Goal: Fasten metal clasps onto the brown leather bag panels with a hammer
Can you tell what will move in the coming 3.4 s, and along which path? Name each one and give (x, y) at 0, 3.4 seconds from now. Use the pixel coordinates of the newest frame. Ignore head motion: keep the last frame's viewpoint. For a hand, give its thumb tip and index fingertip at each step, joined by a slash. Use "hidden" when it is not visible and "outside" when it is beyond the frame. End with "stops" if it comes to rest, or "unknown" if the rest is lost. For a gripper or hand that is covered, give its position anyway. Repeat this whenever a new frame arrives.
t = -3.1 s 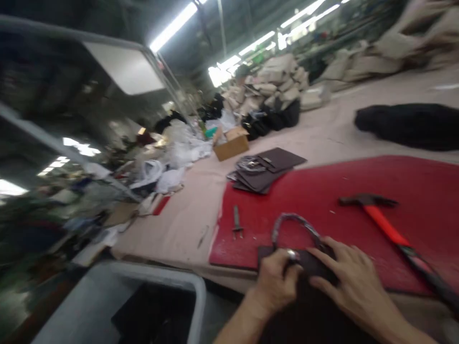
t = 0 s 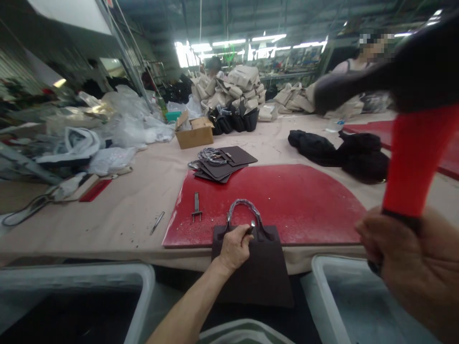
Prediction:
claw hammer with red and black handle: (409, 172) (309, 219)
plain brown leather bag panel with handle: (252, 265) (249, 238)
left hand: (248, 235)/(252, 230) (250, 224)/(249, 225)
right hand: (363, 222)/(367, 237) (258, 234)/(254, 222)

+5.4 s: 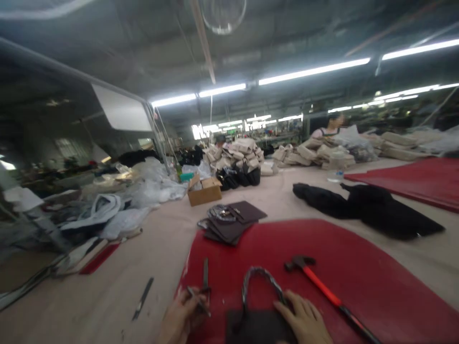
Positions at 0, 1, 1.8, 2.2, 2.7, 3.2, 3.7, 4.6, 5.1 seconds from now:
claw hammer with red and black handle: (331, 297) (331, 297) (331, 297) (329, 300) (321, 285) (321, 324) (329, 329) (325, 301) (325, 301)
thin round metal hole punch: (199, 302) (251, 309) (262, 312) (260, 310) (262, 311) (264, 316) (264, 316) (212, 278) (166, 289)
left hand: (204, 290)/(197, 289) (253, 312)/(253, 311) (261, 317)/(265, 318) (260, 316)/(265, 316) (261, 317)/(268, 320) (261, 321)/(269, 321) (262, 320)/(268, 319) (219, 276)/(216, 278) (167, 292)/(166, 291)

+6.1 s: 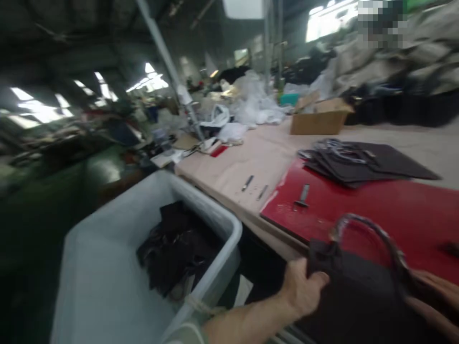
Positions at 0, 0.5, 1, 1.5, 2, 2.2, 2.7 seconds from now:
brown leather bag panel with metal clasp: hidden hidden (388, 162) (388, 162) (388, 162) (389, 164) (423, 178)
stack of brown leather bag panels: (359, 164) (359, 164) (359, 164) (359, 164) (352, 164) (352, 165) (356, 188)

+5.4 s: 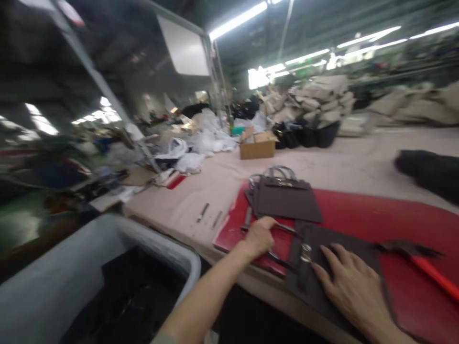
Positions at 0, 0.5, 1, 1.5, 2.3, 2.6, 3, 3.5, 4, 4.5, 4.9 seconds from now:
brown leather bag panel with metal clasp: (337, 277) (332, 286) (340, 322) (334, 316) (337, 335) (337, 331) (336, 328) (334, 333) (336, 343) outside (341, 342)
left hand: (272, 235)/(282, 229) (315, 332)/(309, 340) outside (294, 288)/(290, 296) (280, 299)/(285, 311) (279, 298)/(283, 309) (279, 297)/(284, 306) (277, 296)/(281, 308) (274, 297)/(279, 309) (278, 302)/(281, 311) (282, 304)/(285, 315)
right hand: (319, 261)/(322, 250) (325, 270)/(325, 255) (340, 297)/(337, 274) (327, 288)/(327, 263) (293, 292)/(297, 259) (291, 294)/(296, 261) (291, 290)/(296, 261) (308, 285)/(300, 258) (296, 288)/(296, 263) (298, 294)/(296, 264) (299, 300)/(295, 265)

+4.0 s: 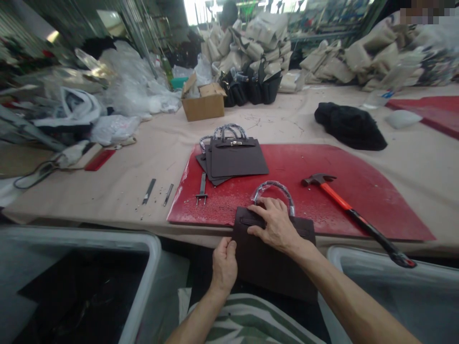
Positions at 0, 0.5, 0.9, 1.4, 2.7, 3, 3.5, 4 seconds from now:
two-pronged metal punch: (202, 188) (202, 188) (202, 188) (202, 188) (202, 188) (202, 186) (222, 211) (232, 221)
left hand: (232, 241)/(237, 247) (235, 242)/(239, 247) (239, 242)/(242, 248) (234, 240)/(236, 244) (206, 186)/(194, 192) (203, 192)/(198, 193) (226, 217)/(223, 210) (235, 225)/(233, 219)

